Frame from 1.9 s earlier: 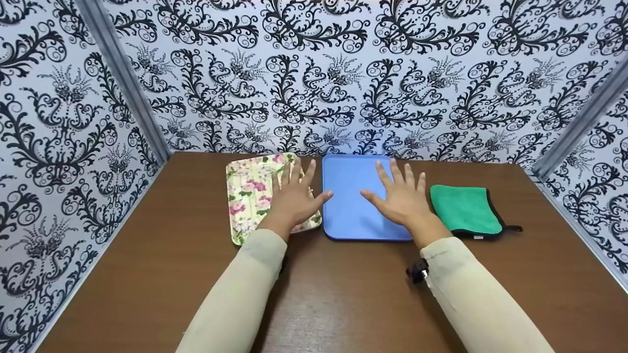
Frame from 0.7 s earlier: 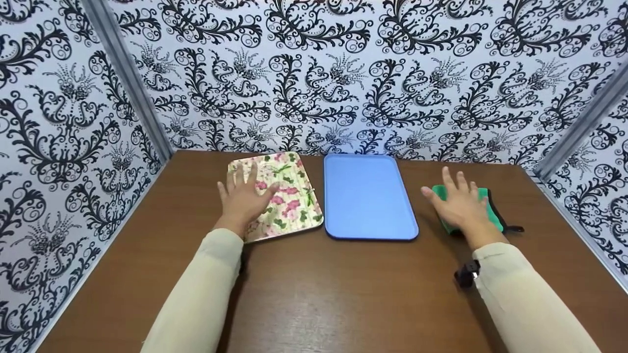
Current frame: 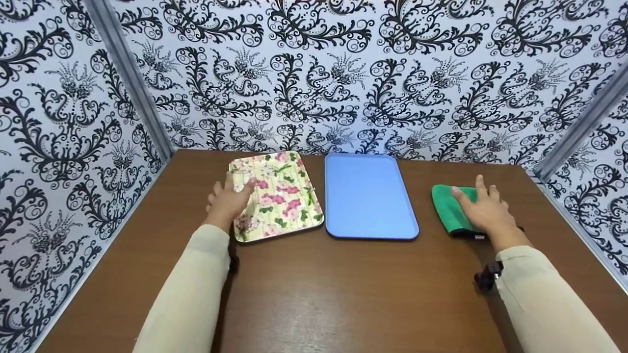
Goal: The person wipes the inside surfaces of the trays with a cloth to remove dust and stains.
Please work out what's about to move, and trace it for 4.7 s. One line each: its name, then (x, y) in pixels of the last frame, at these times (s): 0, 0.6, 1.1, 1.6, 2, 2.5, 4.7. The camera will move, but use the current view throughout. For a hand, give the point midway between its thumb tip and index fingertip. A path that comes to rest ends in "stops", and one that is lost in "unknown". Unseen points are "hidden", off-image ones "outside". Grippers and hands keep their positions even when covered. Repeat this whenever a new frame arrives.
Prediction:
floral tray: (275, 194) (275, 194) (276, 194) (276, 194) (275, 194) (276, 194) (299, 186)
green cloth with black trim: (467, 210) (467, 210) (465, 210) (466, 210) (466, 210) (467, 209) (450, 188)
left hand: (241, 178) (240, 189) (239, 207) (238, 211) (236, 210) (232, 208) (270, 193)
right hand: (472, 185) (490, 199) (491, 213) (492, 212) (492, 216) (492, 215) (466, 186)

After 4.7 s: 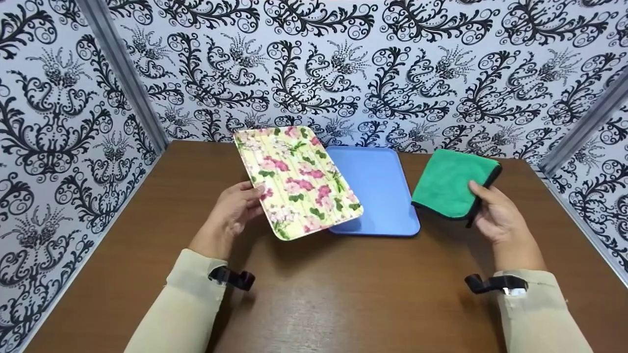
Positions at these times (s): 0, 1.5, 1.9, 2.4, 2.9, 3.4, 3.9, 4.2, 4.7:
green cloth with black trim: (454, 184) (349, 201) (331, 208) (315, 212) (314, 208) (313, 201) (318, 187) (325, 185) (332, 181)
left hand: (266, 187) (279, 192) stops
right hand: (470, 182) (357, 220) (338, 229) (319, 233) (314, 227) (314, 218) (324, 207) (334, 201) (343, 199)

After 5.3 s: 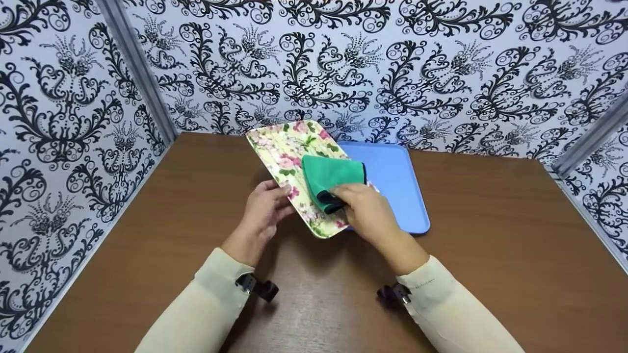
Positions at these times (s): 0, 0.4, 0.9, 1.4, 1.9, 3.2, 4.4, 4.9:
green cloth with black trim: (333, 180) (318, 189) (318, 197) (329, 202) (346, 196) (335, 186) (311, 181) (312, 171)
right hand: (341, 200) (330, 206) (330, 215) (346, 221) (362, 213) (344, 203) (327, 199) (325, 187)

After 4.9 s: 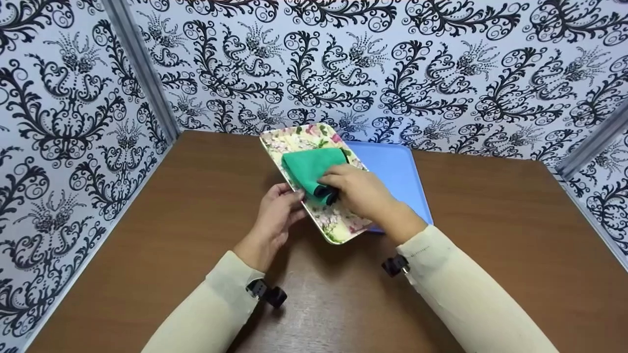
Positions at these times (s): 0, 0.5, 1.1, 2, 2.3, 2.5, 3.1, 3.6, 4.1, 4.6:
green cloth with black trim: (316, 171) (330, 167) (335, 153) (304, 152) (303, 155) (305, 160) (307, 166) (303, 157) (308, 152) (323, 146)
right hand: (329, 188) (346, 187) (339, 168) (310, 169) (311, 175) (311, 183) (316, 187) (311, 177) (320, 170) (335, 163)

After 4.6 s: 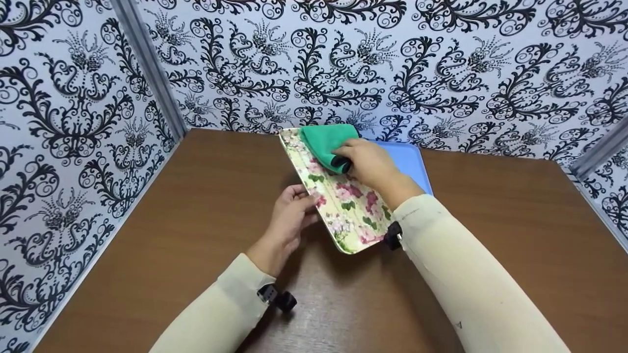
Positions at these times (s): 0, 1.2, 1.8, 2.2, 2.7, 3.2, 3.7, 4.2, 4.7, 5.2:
green cloth with black trim: (330, 145) (314, 150) (315, 159) (322, 158) (336, 154) (343, 157) (325, 161) (318, 164) (324, 165) (338, 160)
right hand: (342, 162) (327, 170) (327, 182) (336, 174) (347, 173) (354, 174) (334, 181) (329, 185) (337, 184) (356, 176)

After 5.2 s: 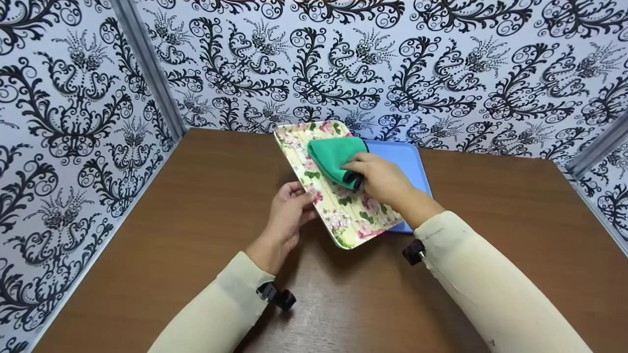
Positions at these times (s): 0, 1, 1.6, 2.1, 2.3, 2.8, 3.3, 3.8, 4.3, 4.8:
green cloth with black trim: (338, 159) (332, 165) (322, 169) (326, 172) (331, 170) (341, 168) (341, 171) (329, 176) (329, 180) (343, 176)
right hand: (355, 175) (347, 182) (334, 186) (339, 195) (342, 192) (358, 184) (355, 190) (344, 193) (345, 206) (358, 193)

